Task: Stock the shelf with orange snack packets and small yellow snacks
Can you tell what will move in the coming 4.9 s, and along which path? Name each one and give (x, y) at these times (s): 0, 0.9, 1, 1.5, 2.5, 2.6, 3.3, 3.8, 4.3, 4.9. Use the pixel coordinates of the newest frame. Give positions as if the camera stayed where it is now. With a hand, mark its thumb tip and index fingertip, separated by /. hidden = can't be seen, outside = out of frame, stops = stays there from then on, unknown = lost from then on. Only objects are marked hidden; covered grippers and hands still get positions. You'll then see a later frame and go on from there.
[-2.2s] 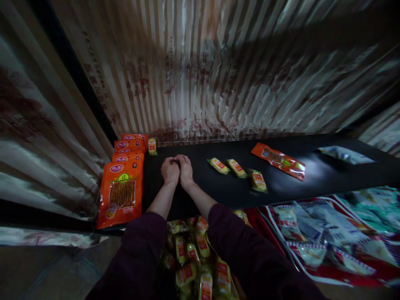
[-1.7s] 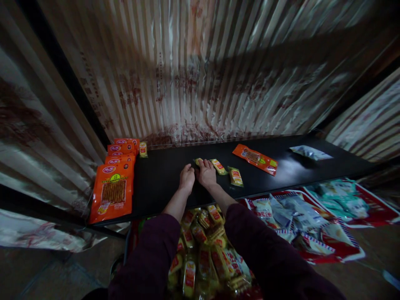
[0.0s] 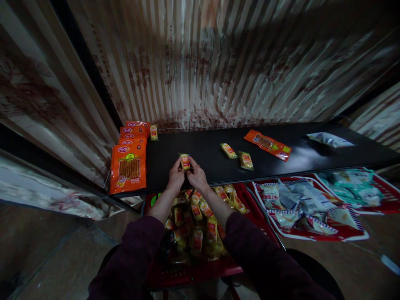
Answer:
small yellow snack pack with red label: (185, 162) (182, 161) (181, 161) (179, 161) (175, 161) (175, 161) (174, 161) (174, 160) (172, 161) (168, 160)
left hand: (183, 170)/(183, 156) (181, 172)/(179, 157) (180, 172)/(179, 158) (179, 170)/(177, 159) (178, 166)/(177, 161) (178, 167)/(176, 161) (173, 165)/(171, 159) (173, 165)/(170, 157) (172, 167)/(171, 158) (169, 166)/(167, 157)
right hand: (189, 171)/(188, 156) (185, 169)/(185, 156) (184, 169)/(186, 156) (179, 168)/(183, 156) (182, 166)/(180, 158) (182, 168)/(180, 158) (178, 168)/(175, 161) (175, 166)/(175, 159) (175, 167)/(175, 159) (173, 165)/(170, 158)

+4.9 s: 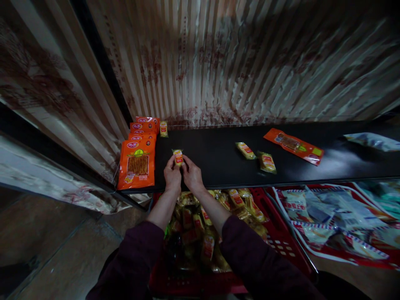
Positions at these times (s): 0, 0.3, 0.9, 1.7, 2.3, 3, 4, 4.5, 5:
small yellow snack pack with red label: (178, 157) (176, 155) (173, 150) (171, 144) (168, 139) (166, 136) (163, 132) stops
left hand: (179, 165)/(177, 154) (176, 164)/(175, 153) (171, 160)/(170, 151) (168, 152)/(168, 148) (165, 148)/(167, 143) unknown
right hand: (183, 163)/(180, 155) (180, 163)/(179, 154) (178, 159)/(177, 150) (174, 154)/(173, 143) (172, 149)/(171, 139) (170, 146)/(169, 138) (168, 142)/(167, 133) (168, 142)/(165, 133) (169, 135)/(169, 127)

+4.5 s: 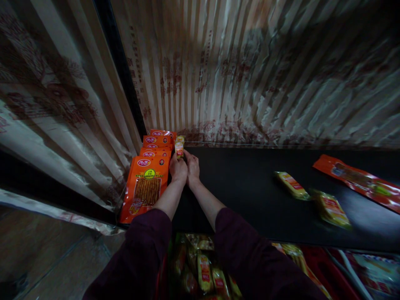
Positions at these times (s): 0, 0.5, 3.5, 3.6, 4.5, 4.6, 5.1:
right hand: (183, 162)/(181, 151) (185, 153)/(186, 144) unknown

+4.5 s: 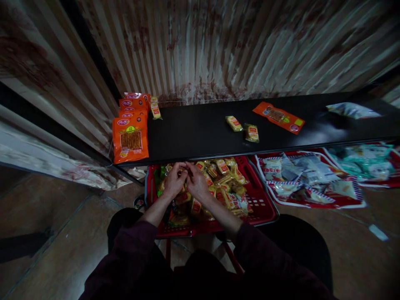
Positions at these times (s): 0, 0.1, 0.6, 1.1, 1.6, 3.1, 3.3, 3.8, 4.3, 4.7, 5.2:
small yellow snack pack with red label: hidden hidden (197, 169) (195, 170) (191, 173) (188, 175) (189, 175) (190, 172) (191, 170) (187, 166) (184, 159)
left hand: (185, 172)/(187, 167) (186, 173)/(188, 168) (191, 175)/(193, 168) (190, 178)/(193, 170) (187, 179)/(190, 170) (184, 166)/(182, 167) (183, 165)/(182, 166) (184, 165)/(185, 163) (183, 163)/(182, 157) (180, 161)/(178, 154) (180, 164)/(180, 151)
right hand: (187, 174)/(183, 162) (189, 175)/(185, 163) (200, 174)/(196, 165) (198, 177)/(193, 167) (199, 175)/(195, 167) (190, 182)/(190, 170) (189, 182)/(190, 171) (188, 177)/(189, 168) (188, 174)/(188, 166) (187, 171)/(189, 160) (186, 167)/(187, 155)

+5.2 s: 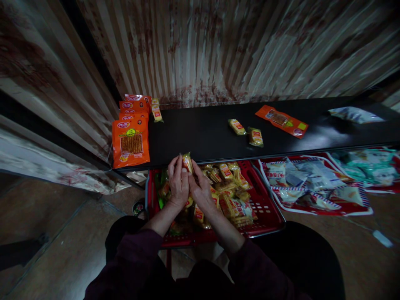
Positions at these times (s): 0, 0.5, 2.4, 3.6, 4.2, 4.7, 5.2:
small yellow snack pack with red label: (187, 164) (185, 163) (176, 161) (178, 158) (180, 159) (175, 161) (176, 162)
left hand: (184, 170)/(183, 156) (184, 171)/(182, 158) (171, 164)/(176, 162) (174, 166)/(178, 155) (178, 166)/(176, 157) (178, 166)/(171, 160) (179, 165)/(172, 159)
right hand: (189, 173)/(190, 160) (191, 172)/(187, 161) (181, 172)/(178, 159) (181, 174)/(180, 161) (182, 171)/(182, 161) stops

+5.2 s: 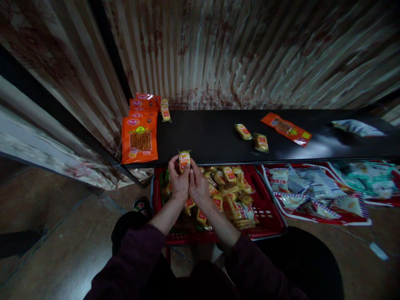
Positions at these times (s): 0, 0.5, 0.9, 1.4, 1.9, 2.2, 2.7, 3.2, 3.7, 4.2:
small yellow snack pack with red label: (184, 162) (184, 159) (182, 153) (178, 142) (173, 128) (171, 123) (169, 117) (167, 114) stops
left hand: (187, 165)/(180, 158) (178, 164)/(179, 155) (178, 159)/(178, 156) (174, 148)/(175, 144) (170, 136)/(171, 129) (170, 130)/(169, 124) (169, 122)/(167, 117) (168, 119)/(168, 116) (167, 119)/(164, 115) (167, 119)/(163, 115)
right hand: (191, 170)/(189, 158) (189, 166)/(186, 156) (187, 160)/(185, 151) (184, 147)/(181, 140) (178, 135)/(176, 127) (176, 130)/(174, 121) (173, 125)/(171, 115) (171, 123)/(170, 114) stops

